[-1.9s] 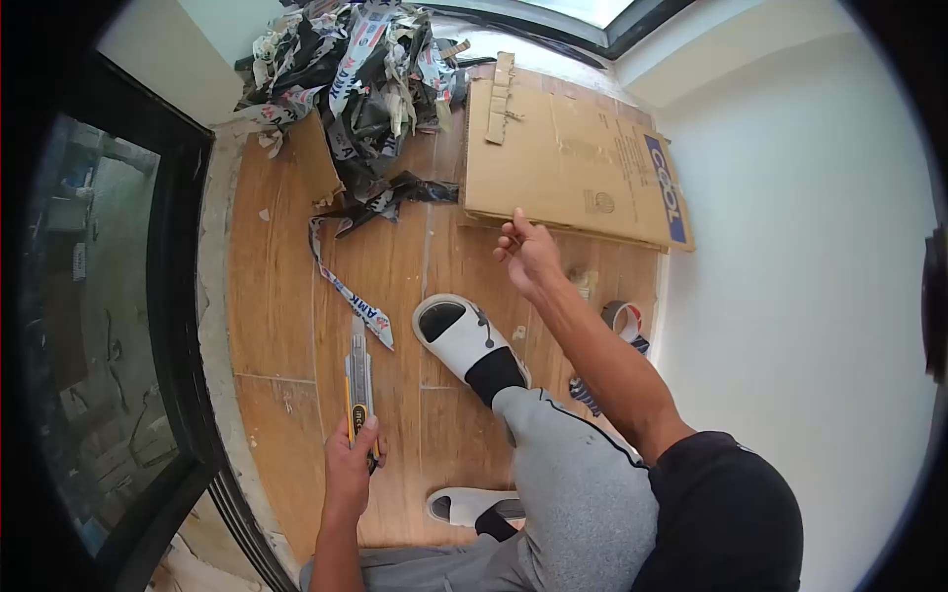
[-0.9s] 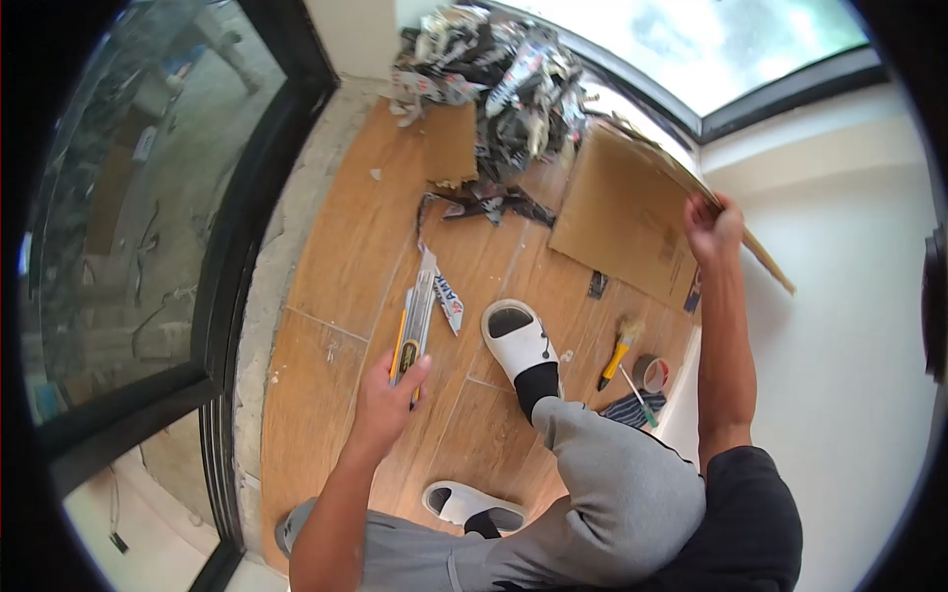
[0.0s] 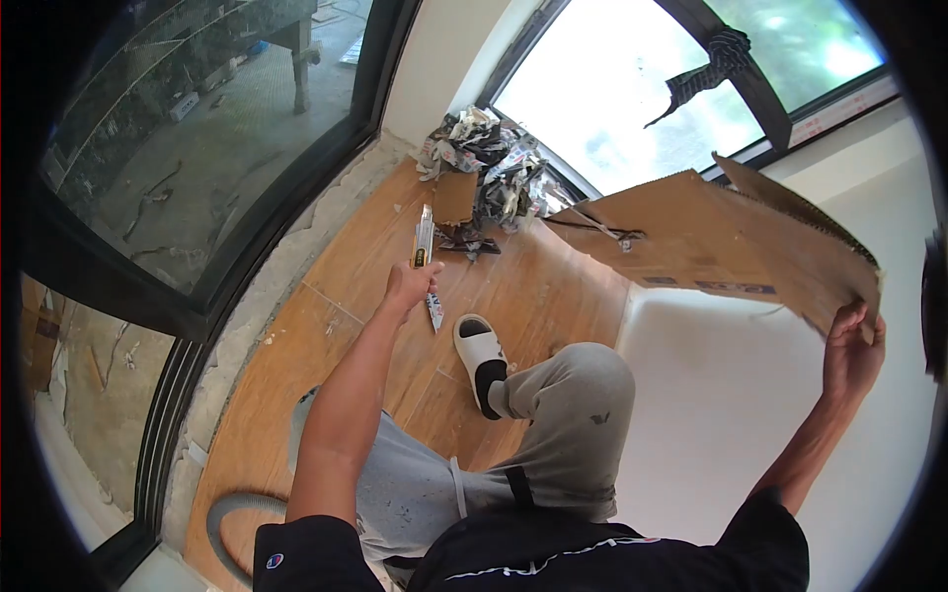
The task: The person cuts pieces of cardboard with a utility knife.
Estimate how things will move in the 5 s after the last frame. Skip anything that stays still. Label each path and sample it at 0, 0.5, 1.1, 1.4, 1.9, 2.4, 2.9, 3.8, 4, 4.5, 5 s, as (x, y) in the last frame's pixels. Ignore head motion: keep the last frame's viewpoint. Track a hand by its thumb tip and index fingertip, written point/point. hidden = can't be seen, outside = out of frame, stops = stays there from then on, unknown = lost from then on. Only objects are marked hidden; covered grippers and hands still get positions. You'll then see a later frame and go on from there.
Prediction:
yellow and silver utility knife: (424, 241) (440, 240) (430, 242) (430, 240) (435, 220) (402, 217) (429, 232) (417, 245) (424, 249) (442, 237) (590, 307)
large flattened cardboard box: (726, 244) (737, 218) (718, 214) (705, 200) (699, 234) (639, 258) (586, 277) (573, 313) (592, 317) (576, 307) (576, 307)
left hand: (441, 263)/(435, 273) (458, 267)/(447, 275) (450, 268)/(439, 270) (448, 268)/(439, 267) (454, 243)/(449, 243) (420, 238)/(421, 237) (447, 248)/(446, 249) (435, 276)/(428, 271) (440, 279)/(433, 276) (460, 273)/(453, 269) (516, 292)/(481, 278)
right hand: (873, 315)/(864, 302) (916, 274)/(904, 250) (841, 195)/(828, 188) (824, 189)/(807, 174) (649, 238)/(633, 224) (569, 200)/(554, 194) (513, 217)/(484, 215) (628, 340)/(641, 343) (584, 394)/(594, 392) (577, 351)/(565, 347) (592, 297)/(580, 301)

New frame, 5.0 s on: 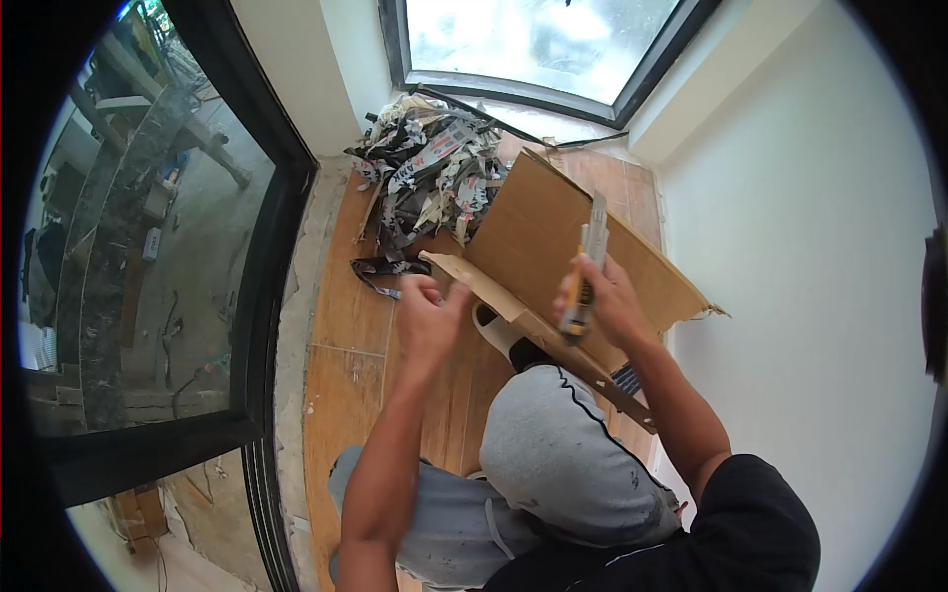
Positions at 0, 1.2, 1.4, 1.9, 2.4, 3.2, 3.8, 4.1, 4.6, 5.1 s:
yellow and silver utility knife: (587, 269) (670, 312) (644, 301) (584, 339) (621, 340) (547, 274) (538, 255) stops
large flattened cardboard box: (555, 266) (577, 231) (550, 227) (547, 262) (552, 265) (541, 238) (562, 274) stops
left hand: (486, 292)/(447, 287) (441, 221)/(441, 207) (438, 222)/(435, 203) (414, 269)/(406, 262) (418, 258)/(414, 257) (443, 277)/(430, 270) (500, 207)/(489, 205) (495, 203)/(485, 204) (497, 204)/(487, 212) (497, 201)/(489, 213)
right hand: (582, 257)/(572, 265) (650, 317)/(647, 325) (623, 313)/(629, 327) (576, 358)/(586, 348) (620, 361)/(622, 351) (547, 282)/(544, 283) (539, 261)/(539, 275) (538, 261)/(534, 276) (537, 262)/(533, 254) (540, 260)/(538, 247)

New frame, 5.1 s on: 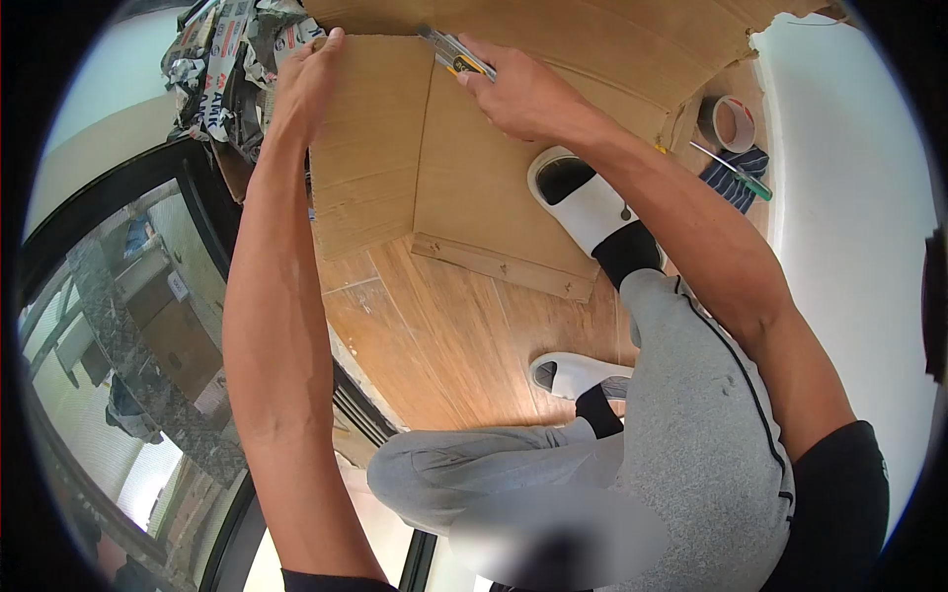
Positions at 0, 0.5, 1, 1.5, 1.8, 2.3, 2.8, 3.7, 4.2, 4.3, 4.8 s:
yellow and silver utility knife: (461, 56) (460, 60) (457, 61) (452, 59) (449, 52) (459, 54) (448, 51) (441, 70) (438, 85) stops
large flattened cardboard box: (548, 74) (553, 75) (548, 73) (544, 76) (530, 123) (529, 120) (528, 117) (551, 83) stops
left hand: (341, 30)/(352, 48) (332, 29)/(348, 43) (346, 33)/(352, 44) (358, 40)/(356, 41) (361, 41)/(357, 39) unknown
right hand: (468, 78)/(467, 47) (464, 82)/(465, 51) (463, 84)/(460, 55) (459, 79)/(452, 50) (452, 68)/(443, 45) (457, 66)/(455, 43) (454, 66)/(446, 57) (448, 89)/(449, 68) (452, 109)/(447, 83) stops

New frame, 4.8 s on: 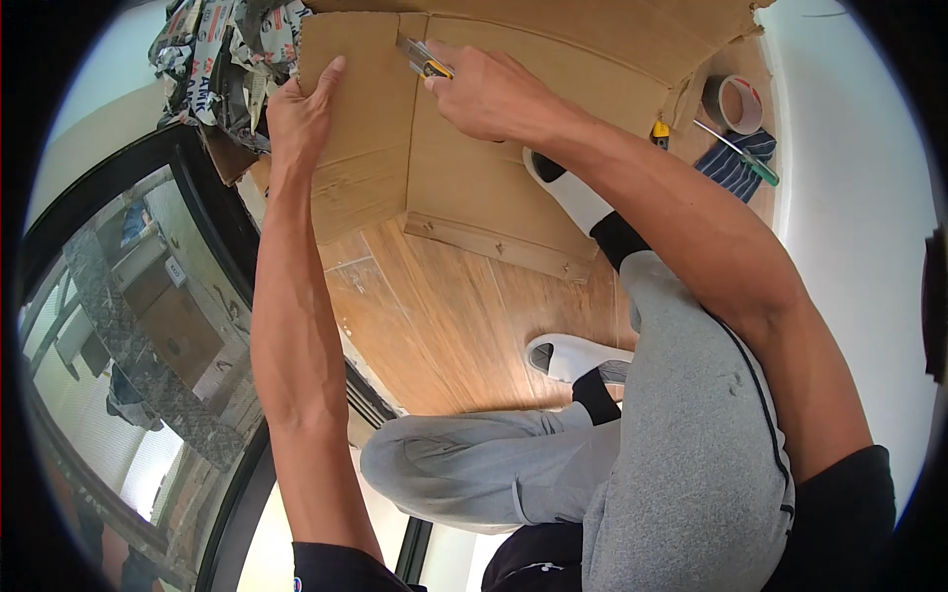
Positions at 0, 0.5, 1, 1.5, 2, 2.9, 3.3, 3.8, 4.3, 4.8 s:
yellow and silver utility knife: (427, 61) (423, 73) (429, 78) (419, 88) (417, 110) (420, 147) (417, 151) (420, 174) (420, 169) (418, 181)
large flattened cardboard box: (548, 62) (544, 68) (539, 67) (537, 72) (530, 79) (525, 84) (518, 94) (514, 100) (507, 101) (507, 111)
left hand: (342, 61)/(341, 72) (337, 63)/(340, 66) (331, 67)/(337, 65) (336, 67)/(342, 65) (330, 70)/(335, 68) (329, 71)/(333, 68) (330, 74)/(332, 74) (331, 73)/(335, 73) (335, 137)/(334, 146) (336, 134)/(337, 140)
right hand: (441, 82)/(435, 49) (436, 97)/(434, 64) (436, 94)/(427, 60) (433, 113)/(430, 87) (426, 132)/(421, 97) (430, 166)/(421, 126) (429, 186)/(425, 155) (428, 195)/(419, 152) (425, 193)/(417, 156) (429, 208)/(422, 170)

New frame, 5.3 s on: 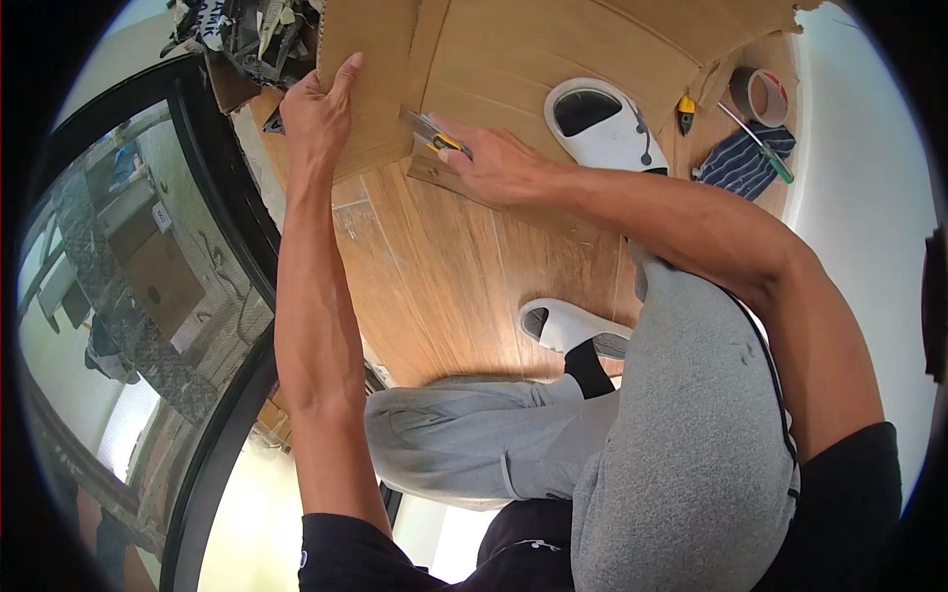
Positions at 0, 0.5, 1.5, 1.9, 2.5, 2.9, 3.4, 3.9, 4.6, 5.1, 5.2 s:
yellow and silver utility knife: (434, 135) (431, 148) (422, 162) (441, 191) (571, 33) (545, 59) stops
large flattened cardboard box: (551, 47) (553, 51) (539, 53) outside stops
small rectangular cardboard piece: hidden hidden (353, 95) (291, 119) (326, 262) (229, 339) (280, 464) (342, 452) (391, 418) stops
left hand: (364, 58)/(353, 71) (362, 59)/(352, 69) (346, 59)/(341, 70) (266, 67)/(263, 81) (302, 338)/(298, 314) (284, 346)/(255, 318) (361, 467)/(347, 456) (421, 445)/(428, 439) (446, 477)/(461, 461) (453, 470)/(466, 457) (454, 469)/(463, 459)
right hand: (448, 152)/(438, 117) (445, 167)/(432, 132) (430, 183)/(422, 148) (448, 219)/(436, 178) (606, 57)/(631, 16) (244, 101)/(281, 147) (226, 420)/(227, 395) (314, 431)/(313, 421) (379, 406)/(379, 401) (378, 403)/(373, 393) (377, 404)/(371, 393)

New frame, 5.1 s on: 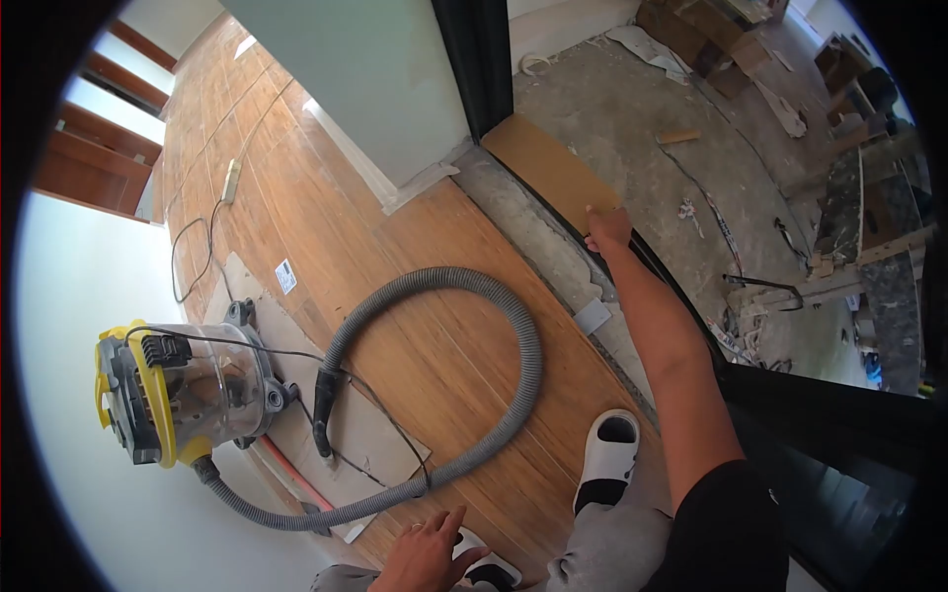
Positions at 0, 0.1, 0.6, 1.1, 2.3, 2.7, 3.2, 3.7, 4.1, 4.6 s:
left hand: (482, 551)/(458, 507) (480, 548)/(460, 503) (496, 538)/(462, 495) (489, 523)/(480, 486) (601, 564)/(610, 540) (609, 585)/(623, 565) outside outside outside outside
right hand: (589, 209)/(600, 215) (590, 211)/(605, 218) (591, 213)/(602, 224) (540, 376)/(548, 382) outside outside outside outside outside outside

